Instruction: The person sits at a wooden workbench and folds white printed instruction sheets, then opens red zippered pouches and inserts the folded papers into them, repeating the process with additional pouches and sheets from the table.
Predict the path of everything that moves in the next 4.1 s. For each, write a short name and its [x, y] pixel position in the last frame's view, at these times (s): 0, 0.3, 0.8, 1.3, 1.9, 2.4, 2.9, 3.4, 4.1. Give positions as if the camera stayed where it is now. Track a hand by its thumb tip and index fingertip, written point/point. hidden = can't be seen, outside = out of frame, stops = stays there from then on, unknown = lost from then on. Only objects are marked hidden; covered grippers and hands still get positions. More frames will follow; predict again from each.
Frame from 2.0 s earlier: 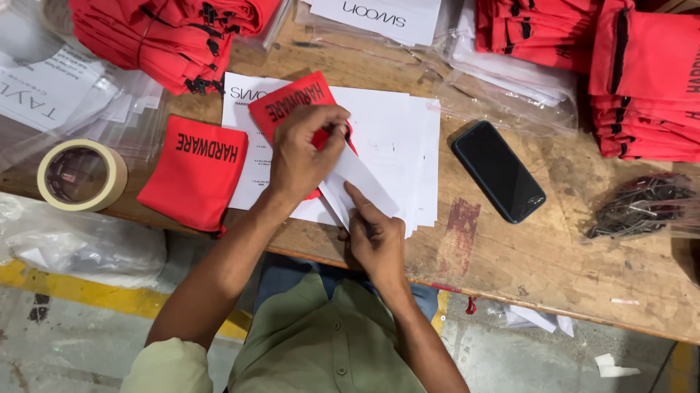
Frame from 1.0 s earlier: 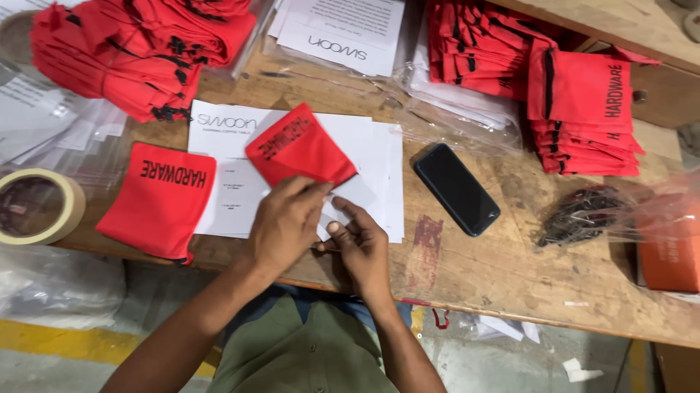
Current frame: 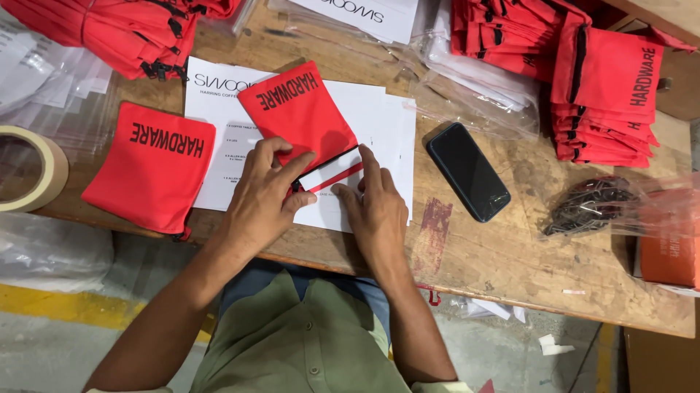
red HARDWARE zipper pouch: [303, 122] [296, 124] [292, 108] [293, 108] [287, 102] [308, 91] [479, 51] [620, 88] [597, 118]
folded white paper: [330, 171] [330, 171] [338, 136] [332, 134] [329, 137] hidden hidden hidden hidden
left hand: [315, 201]/[312, 156] [317, 204]/[319, 144] [317, 208]/[318, 148] [327, 205]/[312, 155] [320, 154]/[308, 115] [314, 151]/[314, 138] [286, 158]/[309, 149] [305, 154]/[318, 146] [309, 155]/[318, 145]
right hand: [336, 189]/[364, 146] [324, 184]/[352, 136] [327, 157]/[362, 115] [342, 137]/[358, 139] [343, 145]/[336, 155] [330, 131]/[345, 124] [457, 100]/[458, 99] [608, 96]/[586, 113] [538, 89]/[569, 71]

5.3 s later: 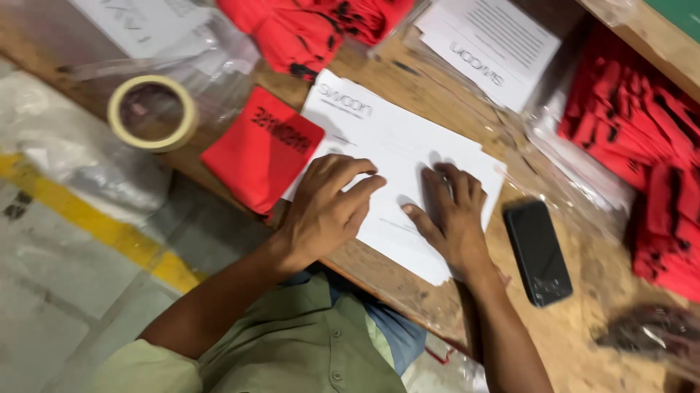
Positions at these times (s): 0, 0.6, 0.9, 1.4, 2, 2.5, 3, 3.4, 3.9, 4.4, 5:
white Swoon care sheet with paragraphs of text: [489, 49] [489, 49] [491, 22] [494, 23] [511, 20] [416, 114] [480, 152] [493, 157] [565, 161] [483, 227] [513, 190]
white Swoon coffee table assembly sheet: [388, 175] [388, 175] [388, 175] [388, 175] [388, 175] [388, 175] [388, 175] [371, 170] [392, 133] [429, 135] [416, 178]
left hand: [363, 195]/[379, 178] [386, 171]/[392, 146] [386, 168]/[390, 147] [385, 170]/[391, 150] [395, 189]/[398, 158] [402, 177]/[408, 171] [404, 255]/[432, 212] [426, 263]/[440, 209] [382, 167]/[379, 148] [434, 189]/[465, 178] [440, 264]/[476, 255]
right hand: [401, 215]/[421, 174] [456, 150]/[473, 119] [474, 57]/[482, 31] [443, 51]/[444, 45] [503, 21]/[498, 30] [464, 211]/[472, 197] [529, 205]/[543, 177] [537, 212]/[552, 193] [589, 232]/[613, 219] [492, 235]/[489, 208] [492, 220]/[493, 212]

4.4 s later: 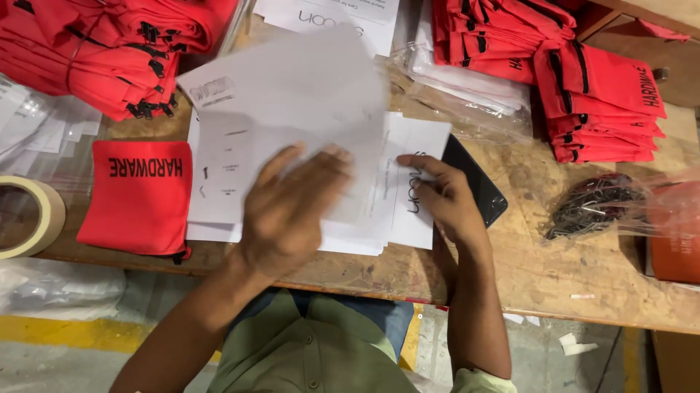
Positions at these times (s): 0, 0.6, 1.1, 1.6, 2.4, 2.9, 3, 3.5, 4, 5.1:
white Swoon care sheet with paragraphs of text: [413, 180] [418, 136] [435, 175] hidden hidden hidden hidden hidden hidden [286, 182]
white Swoon coffee table assembly sheet: [290, 126] [325, 164] [360, 205] [354, 214] [348, 213] [339, 202] [338, 192] [336, 201] [339, 195] [304, 177]
left hand: [300, 180]/[324, 156] [378, 236]/[403, 214] [289, 145]/[265, 86] [300, 171]/[299, 108] [289, 157]/[297, 118] [262, 133]/[283, 121] [254, 130]/[273, 117] [256, 124]/[269, 110] [245, 117]/[262, 105] [214, 115]/[234, 104]
right hand: [417, 187]/[404, 163] [410, 173]/[411, 164] [433, 202]/[440, 187] [423, 202]/[423, 200] [412, 201]/[410, 209] [424, 223]/[469, 190] [425, 239]/[465, 199] [401, 258]/[444, 208] [398, 252]/[457, 192] [307, 252]/[268, 200]

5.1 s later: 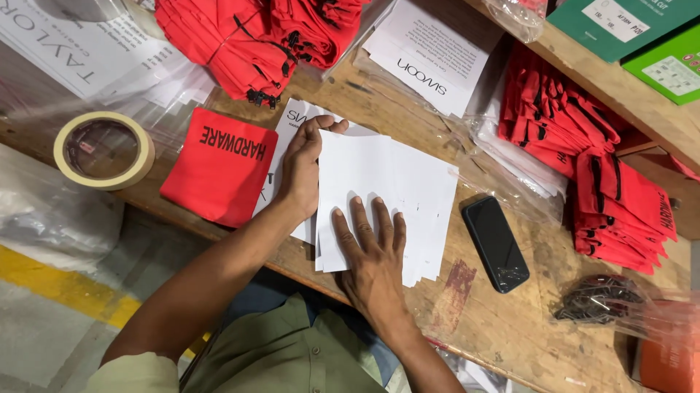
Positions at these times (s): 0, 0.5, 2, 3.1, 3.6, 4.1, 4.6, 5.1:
white Swoon care sheet with paragraphs of text: [366, 202] [357, 198] [358, 206] [365, 205] [389, 177] [396, 155] [380, 169] [367, 180]
white Swoon coffee table assembly sheet: [366, 202] [357, 198] [358, 206] [365, 205] [389, 177] [396, 155] [380, 169] [367, 180]
left hand: [312, 125]/[331, 122] [328, 141]/[334, 132] [336, 152]/[344, 135] [326, 157]/[337, 133] [363, 157]/[359, 111] [380, 220]/[394, 219] [373, 225]/[362, 215] [361, 221]/[365, 207]
right hand: [347, 270]/[337, 212] [343, 270]/[336, 214] [359, 202]/[375, 163] [380, 291]/[405, 260] [404, 207]/[412, 219] [416, 199]/[416, 197] [413, 224]/[402, 189] [394, 234]/[375, 207]

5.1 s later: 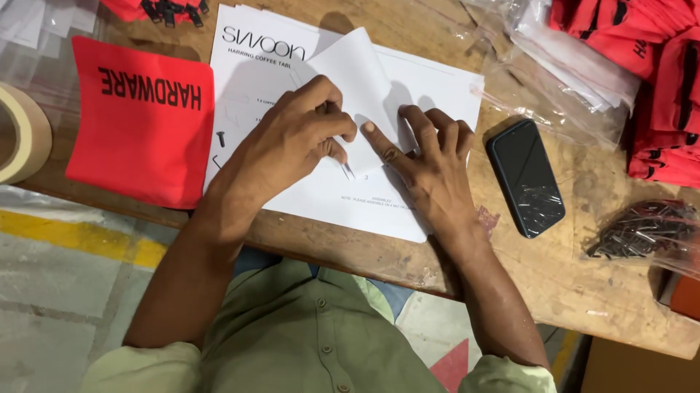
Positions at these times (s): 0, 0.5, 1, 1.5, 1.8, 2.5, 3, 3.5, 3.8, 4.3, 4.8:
white Swoon care sheet with paragraphs of text: [350, 93] [349, 95] [354, 96] [341, 104] [339, 102] [339, 101] [346, 104] [347, 95] [356, 76] [402, 32] [375, 122]
white Swoon coffee table assembly sheet: [350, 93] [349, 95] [354, 96] [341, 104] [339, 102] [339, 101] [346, 104] [347, 95] [356, 76] [402, 32] [375, 122]
left hand: [344, 156]/[348, 137] [351, 155]/[356, 138] [345, 154]/[364, 124] [325, 152]/[394, 134] [329, 153]/[393, 136] [325, 153]/[393, 137] [329, 150]/[385, 149] [337, 148]/[393, 150] [349, 162]/[390, 154] [372, 180]/[330, 124] [307, 156]/[274, 84]
right hand: [394, 162]/[364, 130] [392, 165]/[359, 136] [390, 168]/[357, 136] [428, 158]/[428, 122] [407, 175]/[400, 139] [415, 170]/[416, 135] [379, 105]/[373, 46] [439, 164]/[432, 113] [421, 149]/[421, 115] [400, 90]/[389, 70] [406, 163]/[409, 121]

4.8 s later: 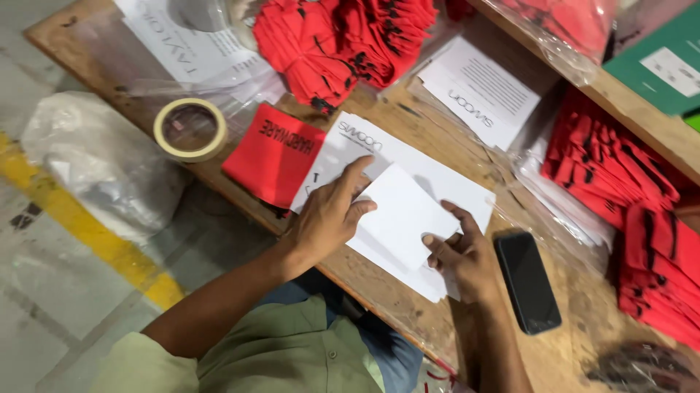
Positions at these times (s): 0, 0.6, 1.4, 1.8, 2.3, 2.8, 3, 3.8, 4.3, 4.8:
red HARDWARE zipper pouch: [275, 155] [363, 152] [350, 142] [380, 147] [417, 171] [416, 181] [409, 188] [417, 184] [400, 180] [406, 181]
white Swoon care sheet with paragraphs of text: [407, 216] [417, 183] [420, 199] [419, 197] [443, 211] [443, 211] [443, 211] [474, 205] [455, 219] [456, 212]
white Swoon coffee table assembly sheet: [407, 216] [417, 183] [420, 199] [419, 197] [443, 211] [443, 211] [443, 211] [474, 205] [455, 219] [456, 212]
left hand: [368, 204]/[367, 155] [374, 177]/[367, 163] [400, 192]/[404, 166] [396, 181]/[394, 159] [428, 221]/[433, 208] [377, 221]/[383, 210] [365, 228]/[363, 220] [416, 218]/[411, 211] [424, 210]/[414, 207] [425, 211]/[415, 210]
right hand: [427, 241]/[433, 215] [430, 235]/[423, 219] [425, 227]/[436, 207] [424, 228]/[428, 210] [429, 230]/[417, 230] [429, 231]/[425, 236] [432, 234]/[431, 235] [457, 231]/[453, 224] [472, 244]/[469, 229] [463, 237]/[468, 224]

